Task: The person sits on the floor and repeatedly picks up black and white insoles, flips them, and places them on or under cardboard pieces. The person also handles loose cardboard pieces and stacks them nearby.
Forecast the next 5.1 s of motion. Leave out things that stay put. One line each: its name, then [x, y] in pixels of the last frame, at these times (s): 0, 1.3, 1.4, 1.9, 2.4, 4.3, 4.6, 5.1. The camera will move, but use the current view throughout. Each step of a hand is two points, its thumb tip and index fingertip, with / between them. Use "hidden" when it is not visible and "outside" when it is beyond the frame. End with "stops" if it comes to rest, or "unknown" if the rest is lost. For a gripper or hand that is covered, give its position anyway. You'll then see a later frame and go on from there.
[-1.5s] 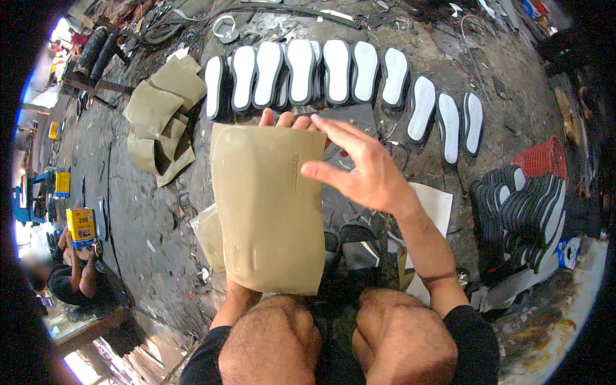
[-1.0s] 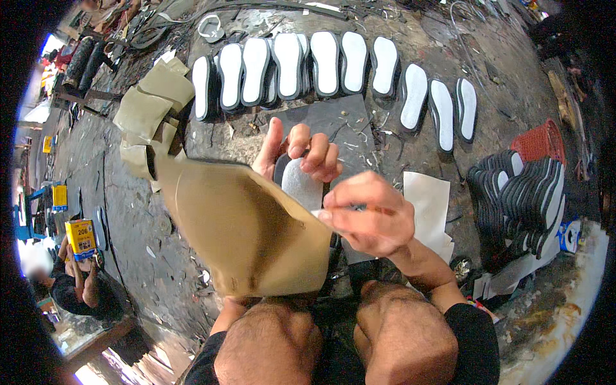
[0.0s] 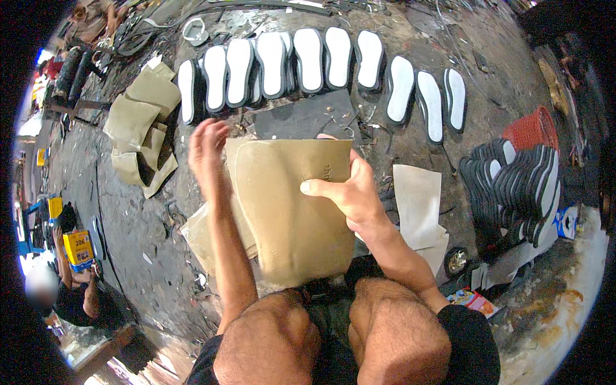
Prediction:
tan sheet with white backing: [292, 207] [319, 219] [317, 216] [140, 163] stops
tan sheet with white backing: [204, 236] [204, 236] [204, 236] [204, 236] [197, 254] [342, 153] [339, 153] [335, 147]
left hand: [225, 125]/[222, 119] [281, 181]/[284, 175] [263, 179]/[269, 172] [149, 220]/[146, 224] [205, 269]/[202, 256] [287, 179]/[287, 177] [312, 181]/[292, 167] [305, 179]/[294, 171]
right hand: [304, 185]/[317, 143] [312, 155]/[304, 143] [311, 167]/[302, 147] [348, 128]/[346, 113] [233, 244]/[225, 233] [360, 112]/[367, 102] [356, 126]/[358, 94] [377, 154]/[382, 134]

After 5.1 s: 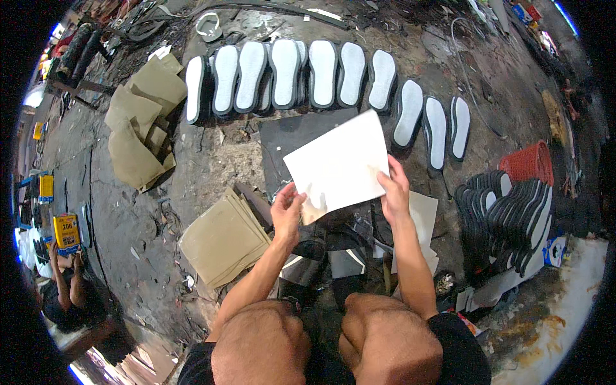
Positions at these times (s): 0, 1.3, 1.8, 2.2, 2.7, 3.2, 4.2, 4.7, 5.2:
tan sheet with white backing: [338, 166] [329, 181] [333, 165] [333, 166] [338, 177] [338, 177] [338, 177] [346, 187] [366, 197]
black and white insole: [285, 73] [285, 73] [467, 157] [453, 161] [338, 188] [334, 201] [342, 201] [338, 198] hidden
left hand: [304, 195]/[293, 184] [312, 126]/[306, 102] [317, 161]/[319, 157] [323, 162]/[328, 155] [301, 199]/[297, 193] [293, 206]/[284, 196] [317, 211]/[319, 197] [317, 212]/[325, 198] [337, 247]/[333, 212]
right hand: [378, 177]/[385, 157] outside [451, 154]/[452, 149] [437, 166]/[439, 160] [376, 191]/[384, 178] [364, 207]/[377, 192] [362, 207]/[375, 192] [395, 200]/[407, 172] [392, 153]/[431, 123]

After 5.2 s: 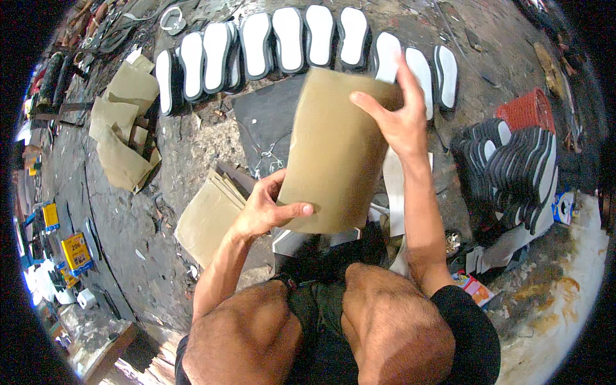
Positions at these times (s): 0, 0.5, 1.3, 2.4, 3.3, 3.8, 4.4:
tan sheet with white backing: [335, 151] [317, 131] [297, 167] [282, 134] stops
black and white insole: hidden hidden [294, 136] [287, 123] stops
black and white insole: [257, 45] [257, 45] [257, 45] [257, 45] [346, 160] [314, 161] [310, 159]
left hand: [316, 212]/[310, 175] [285, 161]/[302, 155] [265, 153]/[266, 138] [283, 88]/[271, 67] [304, 181]/[298, 163] [276, 173]/[265, 165] [275, 170]/[264, 163]
right hand: [360, 100]/[400, 63] [339, 153]/[361, 97] [358, 118]/[361, 110] [249, 12]/[250, 2] [354, 153]/[361, 141] [354, 148]/[358, 136] [353, 145]/[367, 131]

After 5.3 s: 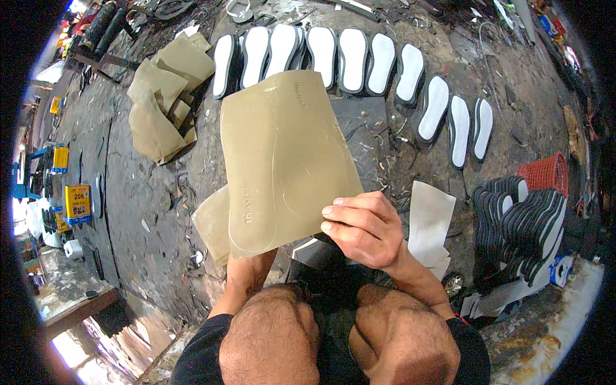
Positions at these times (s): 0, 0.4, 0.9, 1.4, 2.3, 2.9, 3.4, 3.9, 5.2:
tan sheet with white backing: [286, 162] [283, 161] [273, 175] [360, 198] [323, 179] [343, 177] [343, 182] [351, 176] [351, 176]
black and white insole: hidden hidden [274, 105] [207, 142] [384, 127] [428, 149] [392, 152] [346, 188] [344, 188]
left hand: [275, 198]/[286, 187] [266, 217]/[280, 207] [267, 116]/[288, 107] [169, 121]/[182, 105] [284, 172]/[268, 150] [326, 191]/[313, 164] [319, 197]/[316, 197] [307, 179]/[302, 170] [307, 180]/[301, 170]
right hand: [331, 230]/[328, 228] [323, 245]/[320, 232] [377, 180]/[391, 171] [463, 223]/[480, 220] [422, 169]/[445, 154] [453, 176]/[470, 168] [434, 168]/[443, 157] [384, 191]/[393, 179] [380, 194]/[400, 189]

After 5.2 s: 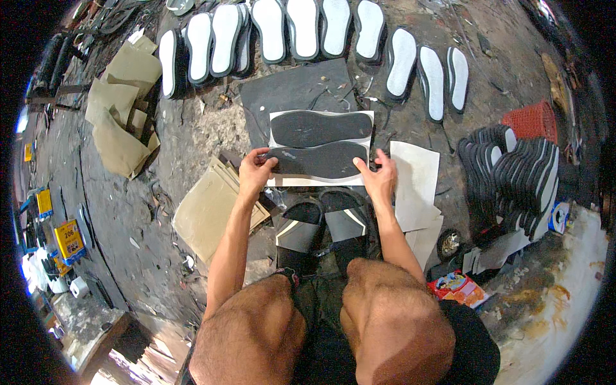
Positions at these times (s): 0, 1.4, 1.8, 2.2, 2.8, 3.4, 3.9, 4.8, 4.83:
tan sheet with white backing: [321, 148] [230, 245] [238, 219] [255, 253] [254, 223] [253, 217] [276, 193] [300, 203] [303, 201]
black and white insole: [321, 128] hidden hidden [189, 222] [169, 176] [177, 183] [208, 135] hidden hidden
black and white insole: [316, 161] [254, 162] [270, 149] [289, 172] [287, 152] [290, 131] [297, 139] [319, 164] [319, 158]
left hand: [275, 161]/[267, 152] [195, 126]/[265, 88] [234, 160]/[280, 150] [229, 186]/[284, 171] [232, 188]/[285, 167] [226, 175]/[283, 151] [140, 191]/[160, 129] [288, 212]/[268, 186] [291, 205]/[266, 167]
right hand: [355, 161]/[375, 152] [312, 193]/[331, 176] [313, 244]/[301, 200] [390, 225]/[333, 219] [314, 197]/[319, 184] [309, 181]/[336, 145] [323, 183]/[324, 152] [341, 192]/[355, 132] [341, 192]/[356, 127]

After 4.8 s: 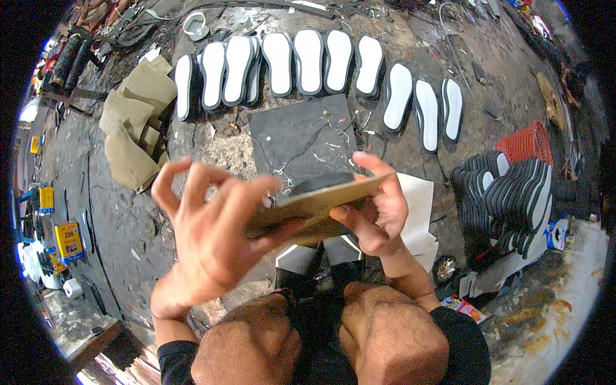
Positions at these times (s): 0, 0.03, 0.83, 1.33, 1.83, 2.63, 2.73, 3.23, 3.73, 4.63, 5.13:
tan sheet with white backing: [303, 217] [305, 216] [314, 212] [319, 175] [323, 178] [327, 177] [332, 180] [312, 173] [270, 176] [265, 139] [119, 154]
left hand: [292, 223]/[277, 198] [295, 217]/[276, 182] [287, 170]/[281, 154] [263, 179]/[254, 168] [285, 177]/[280, 160] [286, 156]/[274, 153] [285, 157]/[286, 151] [230, 194]/[237, 180] [257, 220]/[239, 195] [179, 201]/[194, 179] [196, 218]/[179, 224]
right hand: [339, 209]/[353, 158] [339, 209]/[354, 153] [300, 165]/[301, 162] [314, 136]/[308, 119] [297, 179]/[292, 156] [360, 163]/[374, 153] [371, 164]/[383, 158] [399, 134]/[395, 131] [239, 221]/[267, 109] [388, 85]/[406, 49] [353, 153]/[351, 129]

